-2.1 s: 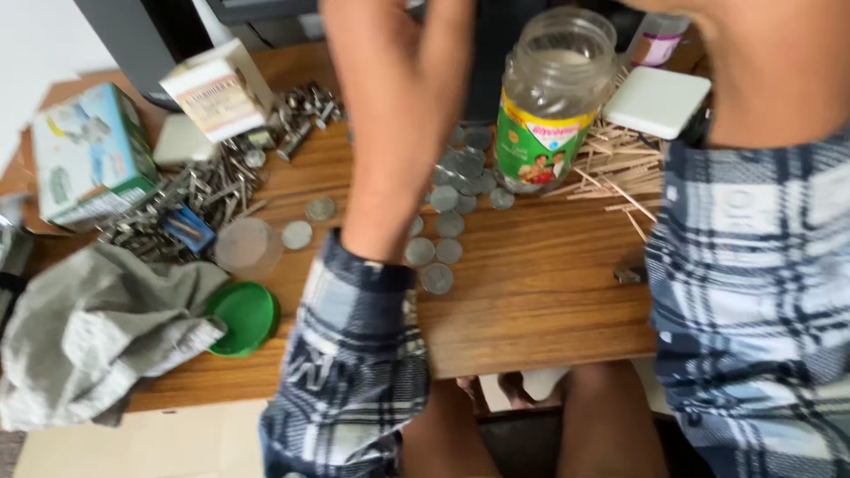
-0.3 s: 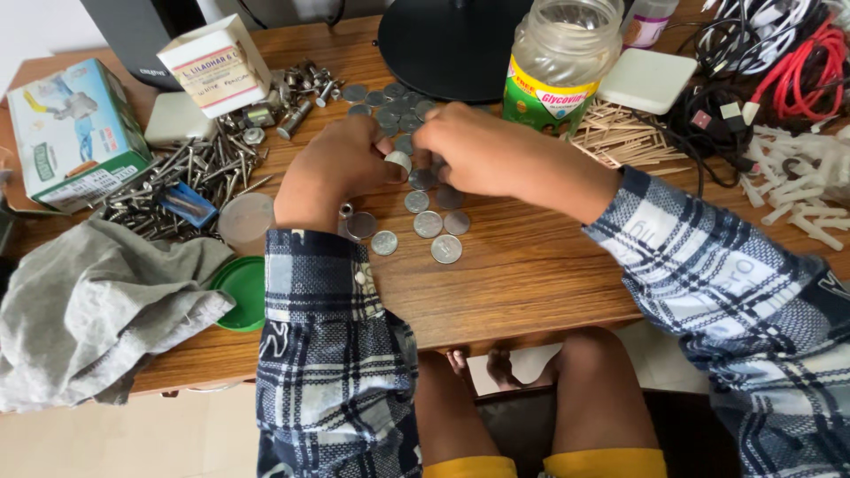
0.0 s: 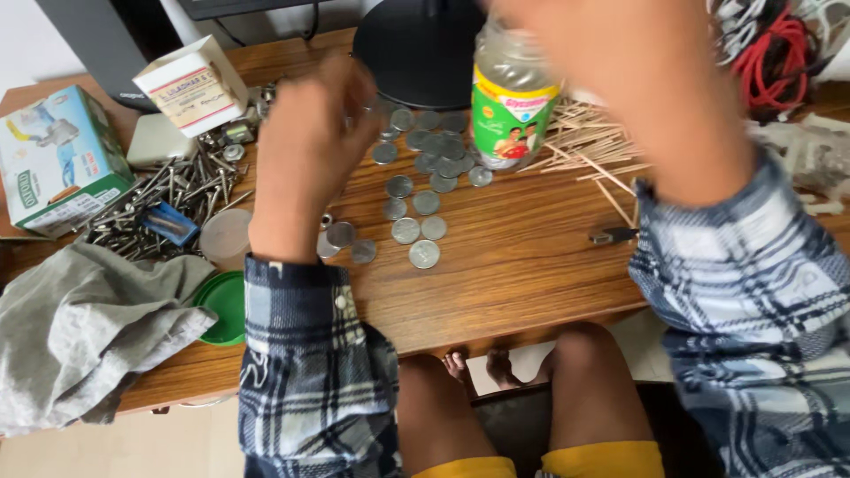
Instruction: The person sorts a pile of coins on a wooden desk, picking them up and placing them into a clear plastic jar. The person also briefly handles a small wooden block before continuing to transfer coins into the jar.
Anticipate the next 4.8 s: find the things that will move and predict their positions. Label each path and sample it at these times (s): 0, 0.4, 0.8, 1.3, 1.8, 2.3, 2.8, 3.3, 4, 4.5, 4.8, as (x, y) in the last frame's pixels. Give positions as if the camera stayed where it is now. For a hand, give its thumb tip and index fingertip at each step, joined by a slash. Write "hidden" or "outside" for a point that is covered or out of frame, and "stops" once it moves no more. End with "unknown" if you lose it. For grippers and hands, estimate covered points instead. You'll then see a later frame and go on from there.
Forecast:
pile of silver coins: (418, 173) (418, 173) (418, 173) (418, 173) (418, 173) (418, 173) (418, 173) (418, 193) (380, 160) (375, 188) (386, 192)
left hand: (382, 118)/(362, 103) outside (320, 174)/(293, 142) (306, 190)/(303, 186) (332, 206)/(324, 197) (281, 160)/(271, 144) (363, 234)/(346, 211) (368, 202)/(379, 174) (327, 118)/(315, 133) (373, 114)/(364, 108) (382, 126)/(376, 116)
right hand: (454, 45)/(449, 25) outside (421, 122)/(426, 115) (395, 228)/(388, 209) (390, 216)/(392, 202) (390, 214)/(383, 204) (392, 226)/(384, 208) (380, 171)/(384, 128) (378, 177)/(409, 105) (360, 221)/(389, 135) (360, 202)/(395, 119)

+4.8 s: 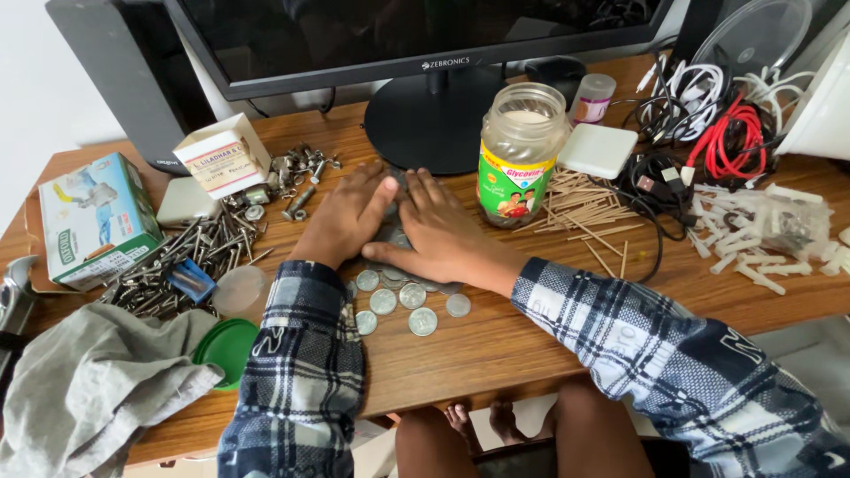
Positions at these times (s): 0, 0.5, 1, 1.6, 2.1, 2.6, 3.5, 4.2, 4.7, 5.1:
pile of silver coins: (394, 246) (390, 249) (394, 252) (402, 260) stops
left hand: (392, 188)/(386, 177) (339, 184)/(342, 126) (366, 238)/(364, 207) (385, 214)/(379, 187) (384, 210)/(393, 192) (384, 224)/(384, 207) (376, 217)/(372, 211) (376, 222)/(379, 215) (382, 222)/(377, 215) (375, 231)/(389, 217)
right hand: (371, 254)/(404, 180) (388, 213)/(390, 189) (411, 219)/(398, 213) (417, 236)/(411, 226) (390, 241)/(405, 205) (437, 236)/(414, 231) (443, 230)/(434, 230) (442, 239)/(438, 232) (454, 244)/(442, 239) (454, 255)/(443, 239)

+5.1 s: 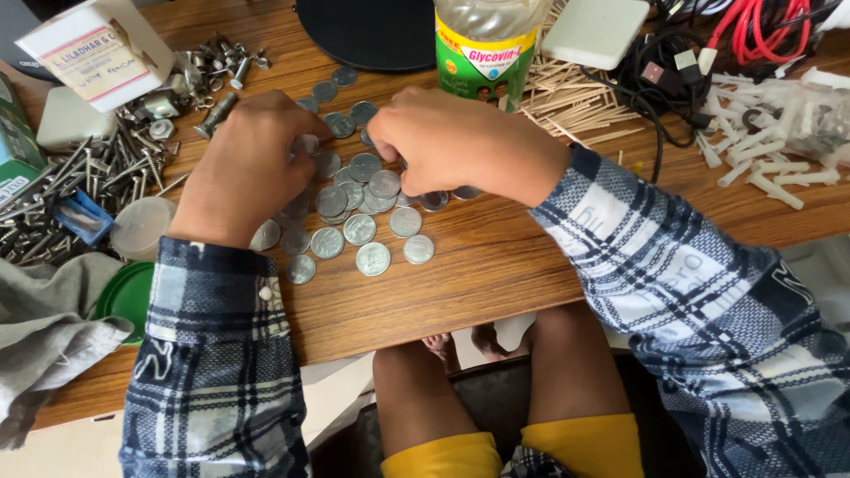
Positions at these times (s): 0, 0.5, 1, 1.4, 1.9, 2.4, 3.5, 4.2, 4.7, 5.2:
small stack of silver coins: (394, 165) (401, 162) (404, 166) (402, 166) (396, 157) (394, 161) (394, 164) (397, 162) (357, 160) (319, 172)
left hand: (306, 153)/(324, 133) (303, 136)/(311, 126) (305, 142)/(295, 126) (309, 145)/(312, 135) (296, 136)/(302, 135) (304, 163)/(307, 156) (316, 179)/(335, 156) (315, 179)/(337, 168) (265, 181)/(260, 131) (263, 204)/(233, 187)
right hand: (412, 179)/(397, 160) (413, 183)/(393, 163) (416, 186)/(394, 167) (414, 186)/(391, 168) (404, 181)/(386, 158) (402, 180)/(381, 159) (398, 183)/(378, 160) (400, 184)/(388, 159) (360, 174)/(338, 151) (325, 183)/(272, 139)

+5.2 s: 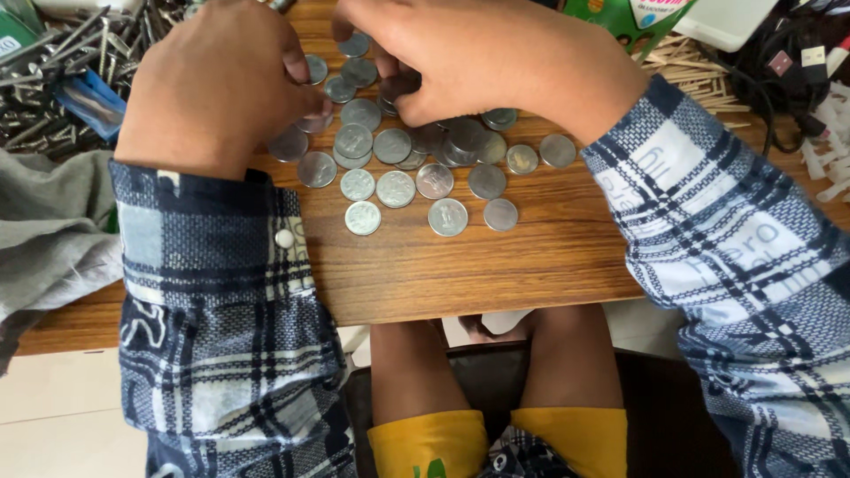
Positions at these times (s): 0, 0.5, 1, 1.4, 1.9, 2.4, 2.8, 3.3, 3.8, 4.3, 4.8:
small stack of silver coins: (398, 88) (489, 113) (499, 106) (496, 98) (498, 93) (478, 62) (400, 64) (397, 87) hidden hidden hidden
left hand: (323, 113)/(292, 85) (324, 113)/(290, 93) (320, 108)/(304, 88) (318, 107)/(298, 87) (388, 62)/(378, 47) (394, 64)/(385, 52) (360, 34)/(359, 31) (347, 8)/(335, 3) (346, 17)/outside (337, 59)/(312, 33) (346, 53)/(314, 47)
right hand: (401, 103)/(356, 34) (471, 128)/(440, 98) (506, 118)/(471, 81) (520, 112)/(480, 84) (505, 109)/(481, 91) (482, 75)/(461, 54) (408, 83)/(385, 57) (408, 112)/(365, 85) (396, 90)/(399, 90) outside unknown

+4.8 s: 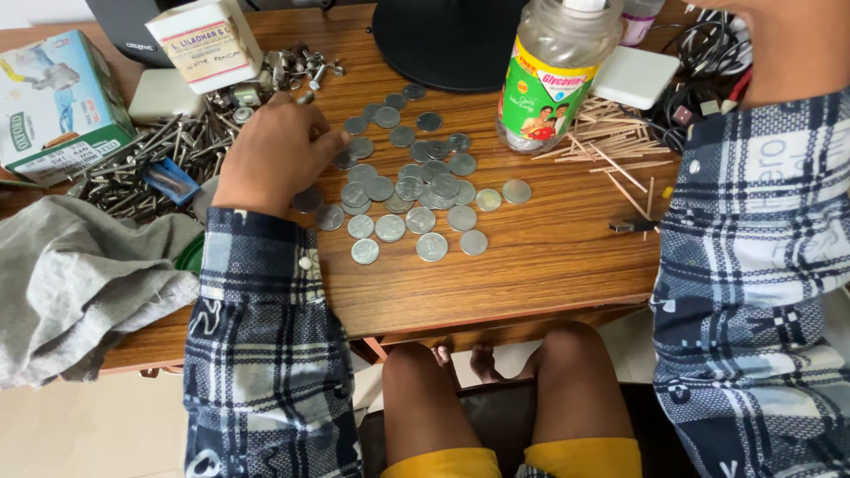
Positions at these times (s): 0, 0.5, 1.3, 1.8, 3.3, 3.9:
left hand: (346, 139)/(321, 137) (390, 193)/(357, 132) (382, 140)/(383, 118) (363, 131)/(358, 136) (390, 159)/(375, 147) (389, 169)/(378, 159)

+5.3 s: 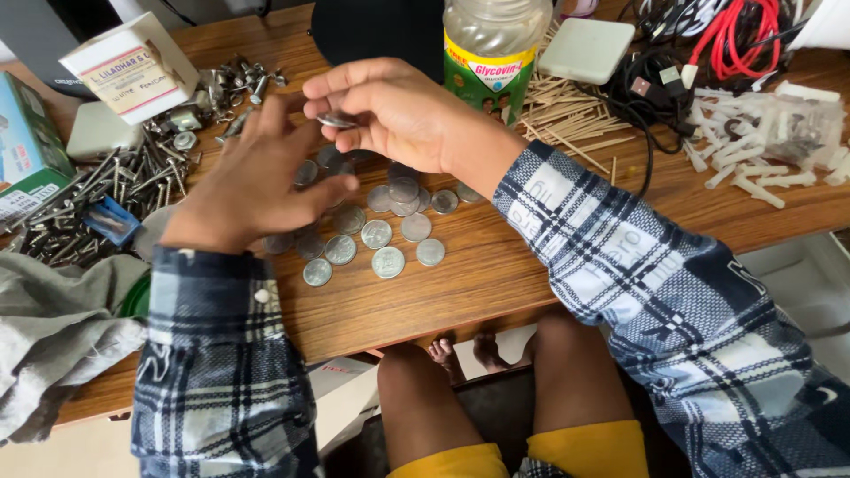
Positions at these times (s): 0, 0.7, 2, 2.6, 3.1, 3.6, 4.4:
pile of silver coins: (369, 212) (369, 212) (369, 212) (369, 212) (370, 210) (395, 210) (398, 214)
handful of silver coins: (337, 121) hidden hidden (354, 156) hidden hidden hidden
left hand: (352, 193)/(333, 140) (372, 159)/(359, 128) unknown
right hand: (339, 100)/(311, 93) (341, 99)/(354, 92) unknown

